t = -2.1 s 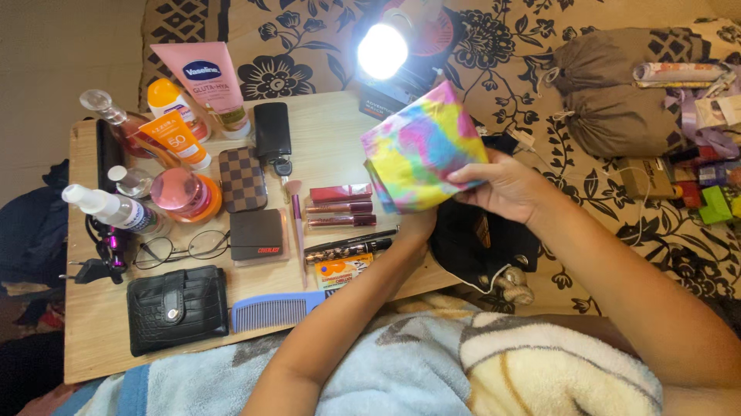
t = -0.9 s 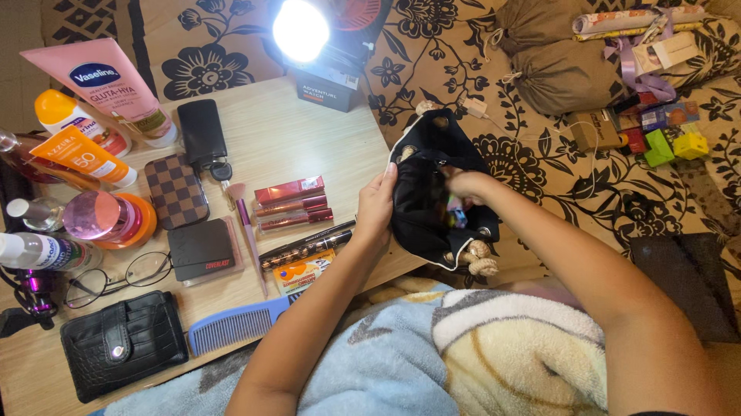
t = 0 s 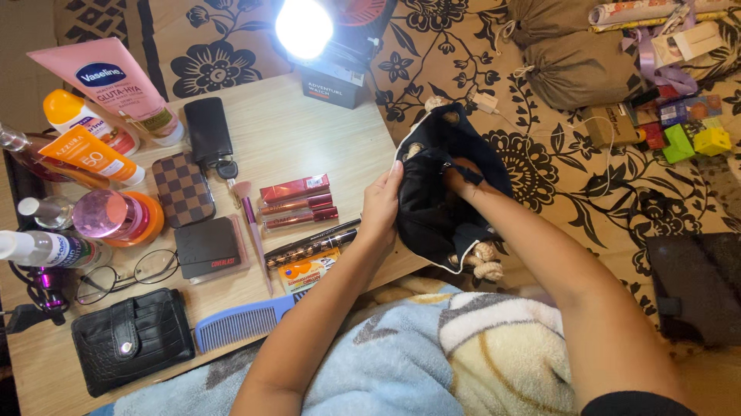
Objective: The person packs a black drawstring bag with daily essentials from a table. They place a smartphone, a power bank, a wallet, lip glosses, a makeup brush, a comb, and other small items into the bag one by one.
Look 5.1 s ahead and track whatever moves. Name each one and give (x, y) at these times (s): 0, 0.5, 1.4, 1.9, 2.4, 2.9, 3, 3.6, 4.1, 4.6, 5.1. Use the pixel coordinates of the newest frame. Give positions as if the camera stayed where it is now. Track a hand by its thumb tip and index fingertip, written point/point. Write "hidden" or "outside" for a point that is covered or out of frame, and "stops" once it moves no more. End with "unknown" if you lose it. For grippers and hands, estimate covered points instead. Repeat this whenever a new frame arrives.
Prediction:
black drawstring bag: (449, 187) (449, 193) (459, 199) (479, 178) (481, 171) (484, 169) (484, 171) (476, 178) (454, 220) (450, 197) (447, 192)
black key pouch with keys: (207, 129) (207, 129) (207, 129) (207, 129) (214, 128) (229, 103) (230, 96) (239, 108) (396, 72) (471, 95) (483, 184)
left hand: (397, 164)/(415, 168) (396, 166)/(414, 168) (416, 173)/(418, 165) (439, 168)/(444, 164) (450, 163)/(459, 156) (446, 163)/(445, 170) (446, 164)/(443, 171) (432, 158)/(434, 150) (423, 166)/(429, 162) (411, 171)/(417, 171) (399, 172)/(407, 169)
right hand: (431, 168)/(433, 151) (433, 187)/(436, 159) (353, 172)/(361, 178) (240, 138)/(268, 147) (242, 137)/(267, 146) (276, 118)/(285, 118) (280, 116)/(279, 111) (321, 133)/(300, 120) (435, 107)/(418, 116) (494, 125)/(484, 117) (495, 161)/(499, 165)

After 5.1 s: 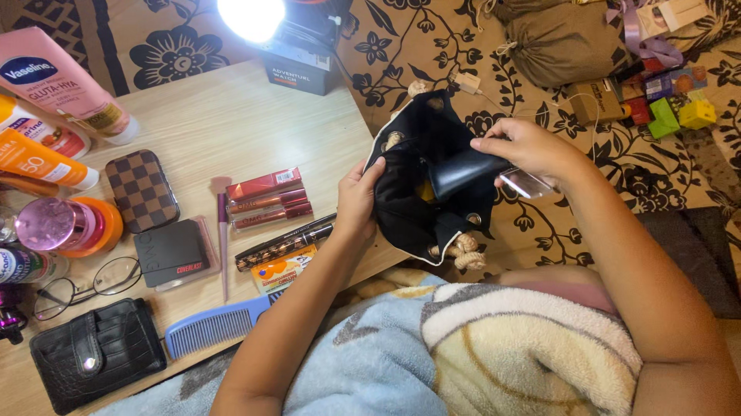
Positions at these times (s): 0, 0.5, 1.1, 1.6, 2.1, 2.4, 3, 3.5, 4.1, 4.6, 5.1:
black drawstring bag: (431, 179) (427, 176) (428, 172) (433, 179) (444, 185) (449, 171) (459, 154) (458, 156) (441, 182) (425, 170) (421, 172)
black and gold mascara tube: (284, 247) (284, 247) (284, 247) (284, 247) (284, 247) (284, 247) (284, 247) (276, 245) (329, 162) hidden hidden
left hand: (381, 161)/(389, 157) (376, 158)/(387, 155) (374, 155)/(387, 149) (388, 158)/(392, 146) (398, 156)/(403, 147) (398, 149)/(405, 136) (417, 156)/(393, 154) (415, 158)/(401, 154) (393, 151)/(400, 147) (372, 154)/(373, 156) (371, 155)/(370, 158)
right hand: (479, 145)/(484, 149) (407, 143)/(410, 128) (402, 146)/(403, 137) (441, 158)/(442, 149) (387, 151)/(388, 149) (345, 167)/(347, 159) (339, 238)/(332, 225) (331, 232)/(324, 219) (393, 179)/(388, 164) (455, 166)/(464, 162) (398, 131)/(392, 115)

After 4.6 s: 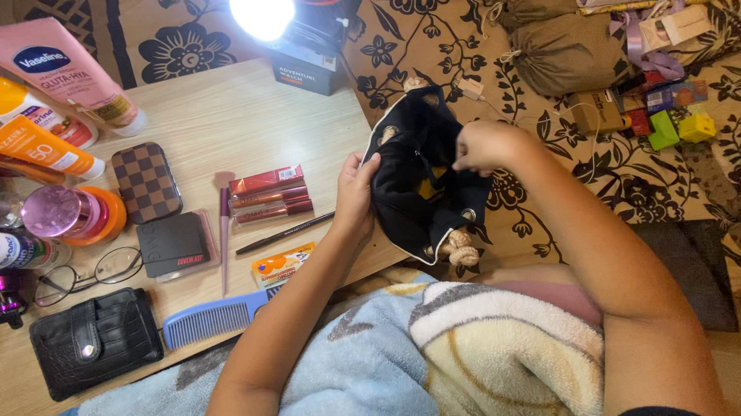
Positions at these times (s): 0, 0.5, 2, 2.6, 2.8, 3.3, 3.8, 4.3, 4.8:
black drawstring bag: (426, 173) (422, 175) (439, 172) (441, 171) (433, 180) (428, 179) (420, 175) stops
red rectangular lipstick: (266, 180) (266, 180) (266, 180) (271, 160) (296, 120) (443, 107) (427, 160) hidden hidden
right hand: (456, 170)/(465, 167) (401, 134)/(396, 118) (322, 173)/(305, 158) (305, 163)/(299, 149) (339, 134)/(333, 120) (481, 122)/(474, 106) (436, 163)/(433, 155) (406, 139)/(404, 131) (431, 154)/(430, 146)

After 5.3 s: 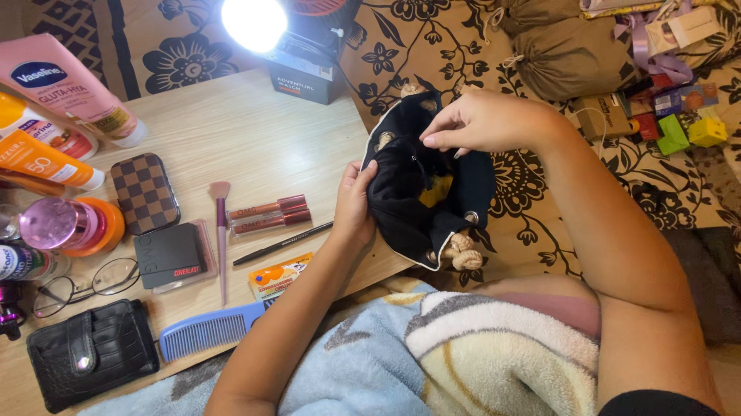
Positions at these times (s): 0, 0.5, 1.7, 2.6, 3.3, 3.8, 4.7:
black drawstring bag: (428, 181) (438, 182) (453, 174) (430, 182) (428, 180) (429, 181) (442, 176)
lip gloss tube with maroon cap: (267, 207) (267, 207) (287, 184) (446, 164) hidden hidden hidden
left hand: (371, 163)/(372, 166) (380, 157)/(384, 147) (395, 160)/(403, 151) (380, 163)/(380, 167) (377, 164)/(378, 167) (377, 163)/(378, 167) (383, 163)/(397, 156)
right hand: (430, 143)/(423, 142) (327, 174)/(321, 162) (331, 185)/(331, 170) (448, 167)/(459, 162) (408, 145)/(404, 158) (450, 172)/(449, 165) (324, 211)/(312, 197)

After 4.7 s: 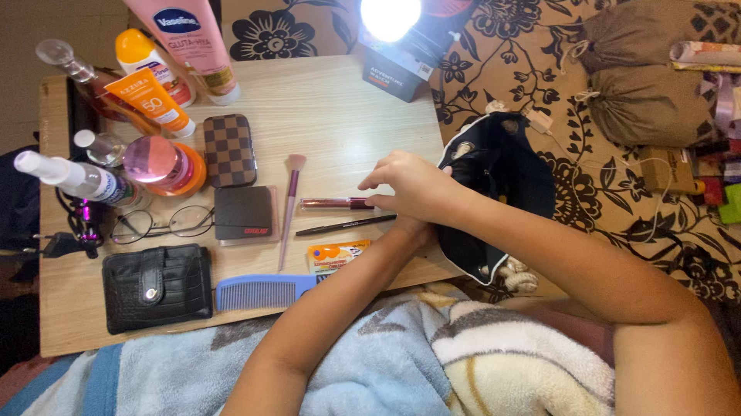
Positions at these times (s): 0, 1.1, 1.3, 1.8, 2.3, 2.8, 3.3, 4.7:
black drawstring bag: (492, 194) (487, 201) (477, 198) (461, 194) (466, 196) (469, 194) (469, 194) (502, 189)
lip gloss tube with maroon cap: (338, 203) (462, 136) (523, 164) hidden hidden hidden hidden hidden
left hand: (437, 170)/(450, 166) (440, 167)/(441, 169) (427, 167)/(428, 171) (410, 168)/(409, 171) (417, 168)/(415, 171) (419, 168)/(420, 172) (420, 167)/(420, 173) (457, 173)/(462, 171)
right hand: (373, 204)/(365, 188) (493, 164)/(491, 146) (548, 186)/(555, 171) (477, 188)/(479, 181) (468, 177)/(465, 174) (464, 185)/(465, 184) (457, 195)/(461, 185) (365, 229)/(364, 220)

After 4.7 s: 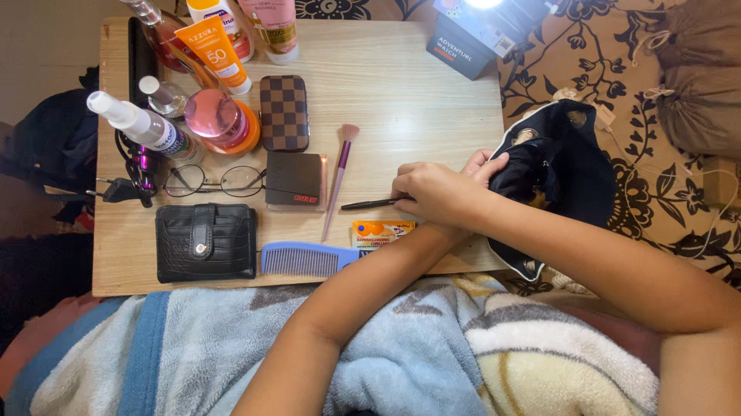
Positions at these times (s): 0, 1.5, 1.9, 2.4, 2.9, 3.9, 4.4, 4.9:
black drawstring bag: (546, 185) (520, 188) (519, 188) (524, 186) (524, 186) (544, 183) (549, 181) (557, 174)
left hand: (500, 162)/(505, 161) (470, 154)/(466, 158) (470, 156)/(467, 160) (471, 155)/(473, 159) (473, 154)/(473, 158) (489, 158)/(497, 153) (509, 154)/(505, 159) (512, 152)/(509, 157)
right hand: (399, 209)/(399, 200) (537, 164)/(536, 164) (534, 178)/(532, 174) (513, 193)/(511, 184) (505, 186)/(506, 184) (392, 145)/(401, 143) (351, 144)/(378, 163) (347, 152)/(363, 162)

